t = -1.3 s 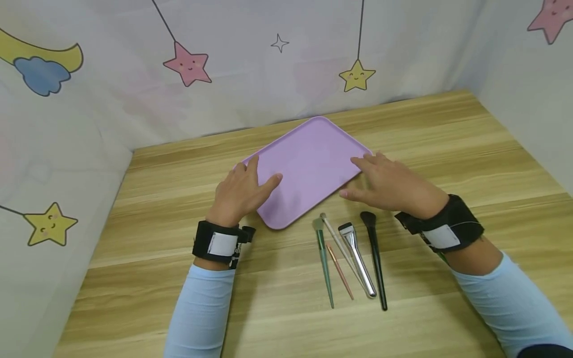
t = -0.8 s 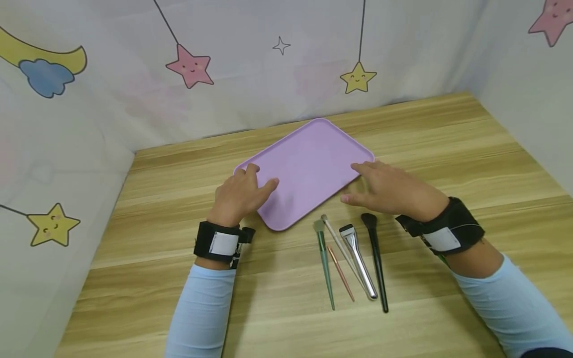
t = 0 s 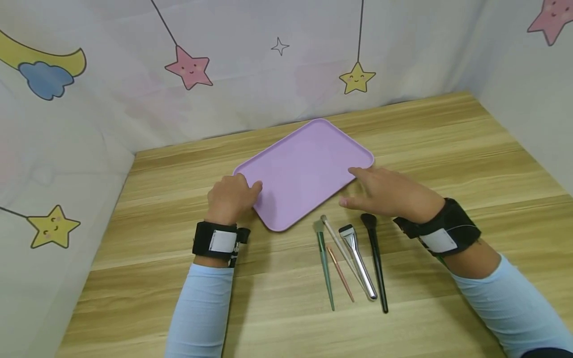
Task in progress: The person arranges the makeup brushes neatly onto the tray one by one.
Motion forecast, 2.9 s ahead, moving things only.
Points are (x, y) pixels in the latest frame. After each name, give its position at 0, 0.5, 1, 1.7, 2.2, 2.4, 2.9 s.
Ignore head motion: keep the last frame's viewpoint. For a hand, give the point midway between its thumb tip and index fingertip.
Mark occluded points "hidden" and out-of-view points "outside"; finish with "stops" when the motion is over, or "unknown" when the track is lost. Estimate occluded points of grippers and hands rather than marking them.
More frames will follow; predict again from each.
purple plastic tray: (304, 173) (304, 173) (306, 173) (311, 172) (314, 171) stops
left hand: (248, 191) (242, 199) (243, 202) (244, 192) (246, 189) (247, 189) (249, 184)
right hand: (339, 185) (339, 186) (339, 188) (337, 192) (349, 202) (354, 206) (360, 215)

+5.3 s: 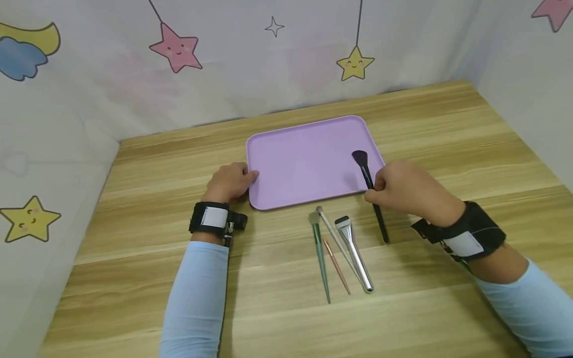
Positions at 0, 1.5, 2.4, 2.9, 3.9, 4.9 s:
black makeup brush: (372, 195) (364, 166) (362, 154) (360, 149) (361, 157) (360, 157)
right hand: (370, 197) (358, 169) (357, 156) (354, 150) (356, 157) (353, 157)

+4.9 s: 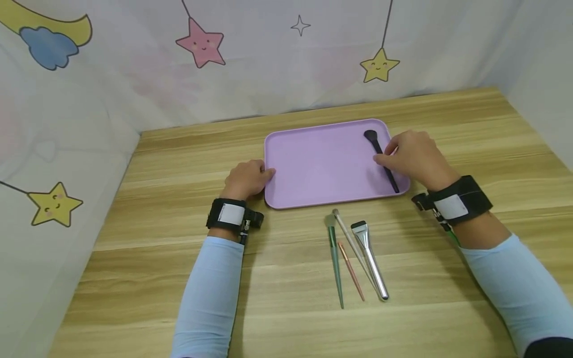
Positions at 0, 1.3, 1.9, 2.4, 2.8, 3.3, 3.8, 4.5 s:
right hand: (375, 160) (369, 176) (366, 181) (365, 186) (361, 193) (361, 197) (361, 204) (359, 212)

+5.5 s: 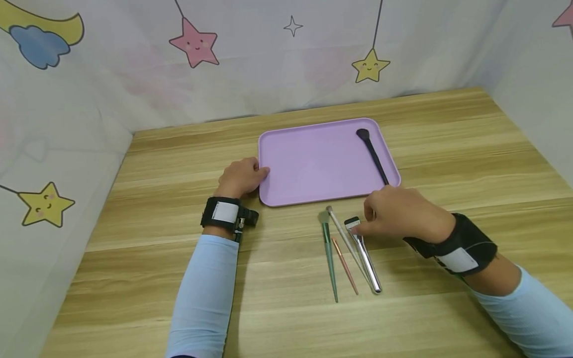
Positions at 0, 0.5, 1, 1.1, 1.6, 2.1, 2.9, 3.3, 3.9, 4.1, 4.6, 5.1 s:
silver flat makeup brush: (364, 255) (364, 255) (367, 252) (369, 250) (372, 235) (361, 215) (358, 192) (359, 185) (358, 178) (355, 175) stops
right hand: (356, 228) (361, 243) (363, 246) (363, 245) (367, 235) (355, 219) (351, 195) (353, 187) (351, 181) (349, 178) (349, 175) (349, 173)

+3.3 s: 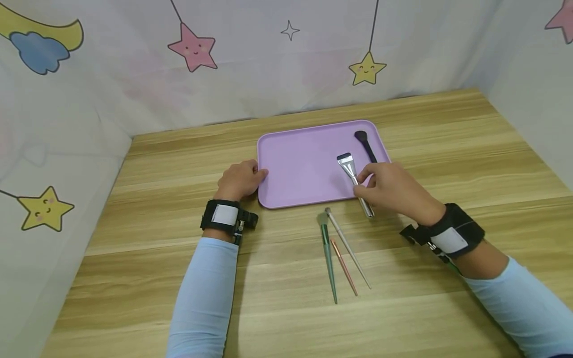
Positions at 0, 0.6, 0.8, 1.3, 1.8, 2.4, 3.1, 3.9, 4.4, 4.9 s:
silver flat makeup brush: (357, 186) (356, 179) (353, 176) (354, 175) (354, 173) (352, 168) stops
right hand: (351, 188) (349, 182) (347, 179) (347, 176) (347, 175) (345, 170) (345, 172) (346, 176) (341, 184) (338, 194)

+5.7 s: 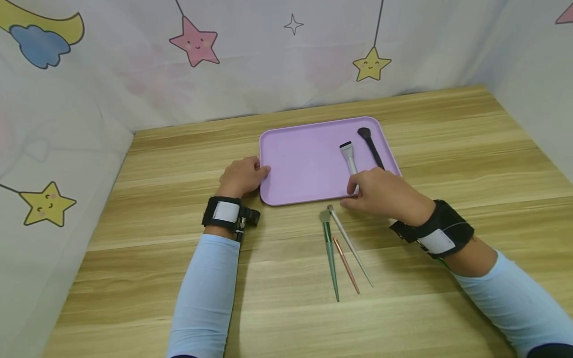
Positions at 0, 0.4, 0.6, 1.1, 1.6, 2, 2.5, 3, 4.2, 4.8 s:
slim white makeup brush: (351, 246) (351, 246) (351, 246) (351, 246) (351, 246) (353, 243) (356, 236) (357, 225) (344, 200) (338, 188)
right hand: (340, 201) (340, 206) (340, 209) (339, 217) (341, 226) (346, 229) (350, 227) (346, 217) (335, 197) (330, 183)

